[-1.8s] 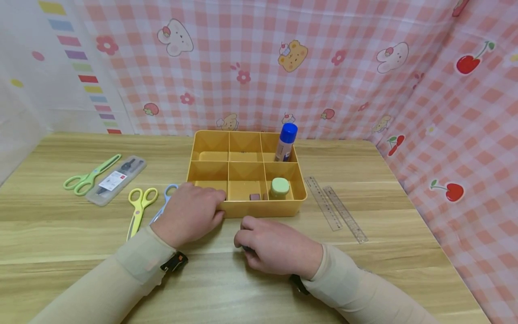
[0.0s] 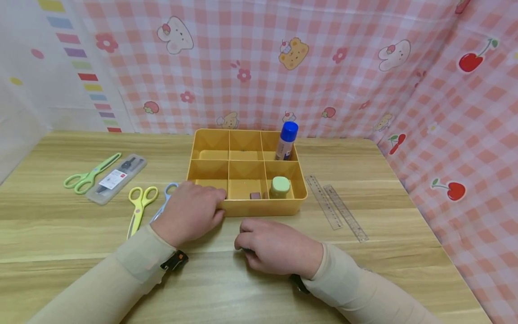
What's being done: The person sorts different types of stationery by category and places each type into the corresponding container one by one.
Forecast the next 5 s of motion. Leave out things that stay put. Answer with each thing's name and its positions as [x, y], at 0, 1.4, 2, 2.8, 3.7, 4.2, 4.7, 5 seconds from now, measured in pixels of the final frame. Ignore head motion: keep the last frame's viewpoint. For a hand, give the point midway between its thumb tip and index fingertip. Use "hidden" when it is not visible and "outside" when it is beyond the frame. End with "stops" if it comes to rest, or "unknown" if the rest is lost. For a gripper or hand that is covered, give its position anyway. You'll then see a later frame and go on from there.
dark gray eraser: [247, 250] [253, 214] [257, 179] [251, 187] [242, 200] stops
left hand: [218, 208] [217, 205] [220, 203] [213, 202] [207, 204] [215, 202] [209, 202] [210, 202]
right hand: [241, 247] [245, 213] [250, 180] [245, 190] [253, 184] [300, 164] [318, 166] [327, 171]

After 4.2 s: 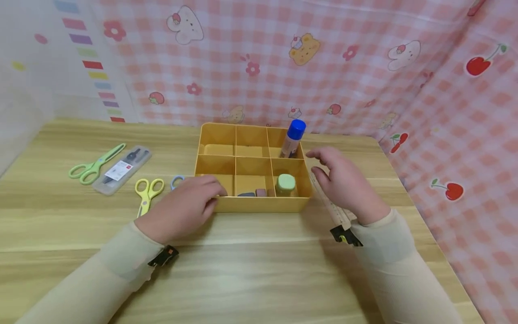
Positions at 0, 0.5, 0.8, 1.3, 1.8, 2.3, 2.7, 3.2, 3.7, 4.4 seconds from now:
clear plastic ruler: [349, 210] [349, 210] [349, 210] [349, 210] [348, 210] [348, 210] [348, 210] [346, 209] [343, 208] [340, 200]
right hand: [306, 162] [324, 164] [331, 169] [329, 183] [332, 196] [336, 193] [338, 194] [338, 192] [335, 186] [331, 173]

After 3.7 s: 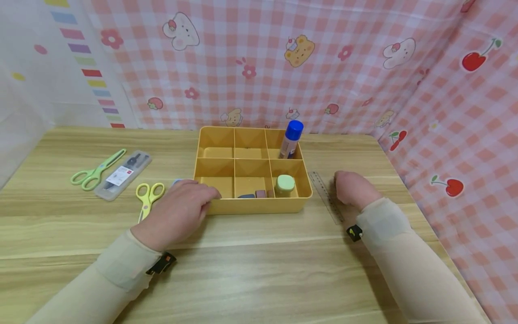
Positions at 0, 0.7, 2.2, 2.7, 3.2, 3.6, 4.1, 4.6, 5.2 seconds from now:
clear plastic ruler: [342, 207] [339, 199] [313, 149] [290, 139] [271, 138] [263, 141] [262, 145] [264, 150] [260, 157]
right hand: [334, 186] [330, 172] [310, 122] [295, 118] [275, 127] [269, 133] [268, 141] [267, 148] [265, 158]

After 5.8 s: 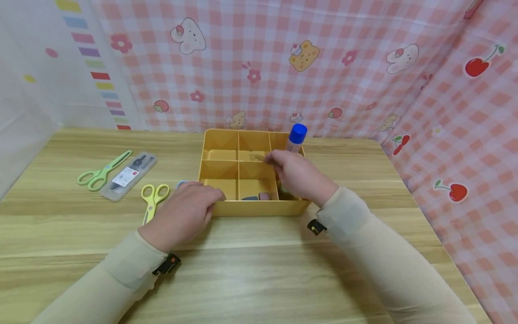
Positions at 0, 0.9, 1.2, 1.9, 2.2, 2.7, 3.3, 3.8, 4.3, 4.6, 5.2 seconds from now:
right hand: [267, 165] [318, 147] [324, 152] [319, 173] [317, 177] [316, 187] [318, 188] [318, 187] stops

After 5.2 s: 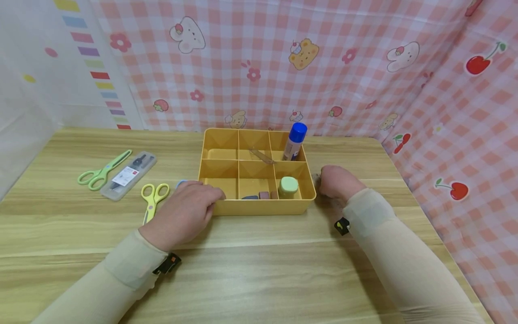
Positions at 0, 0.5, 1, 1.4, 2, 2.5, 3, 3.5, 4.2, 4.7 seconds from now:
clear plastic ruler: [332, 201] [330, 198] [321, 182] [319, 174] [321, 147] [315, 131] [289, 141] [261, 148] [245, 154] [246, 160]
right hand: [321, 184] [321, 183] [321, 180] [319, 173] [321, 151] [311, 138] [288, 144] [261, 153] [247, 157] [244, 162]

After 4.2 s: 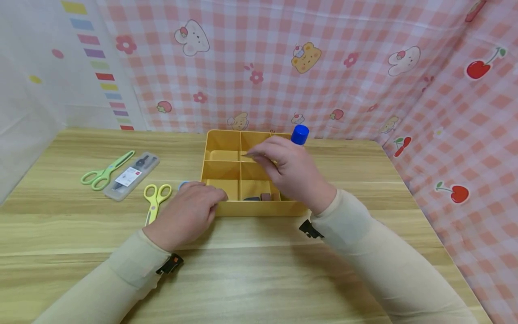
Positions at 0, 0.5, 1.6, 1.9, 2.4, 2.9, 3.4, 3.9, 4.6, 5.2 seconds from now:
clear plastic ruler: [248, 155] [249, 161] [251, 164] [252, 165] [254, 157] [257, 146] [258, 152] [256, 157] stops
left hand: [222, 200] [222, 200] [222, 200] [222, 200] [221, 200] [220, 200] [221, 200] [220, 200] [220, 201] [192, 188]
right hand: [250, 158] [247, 163] [250, 165] [252, 163] [253, 155] [257, 141] [259, 152] [261, 164] [301, 171] [304, 175]

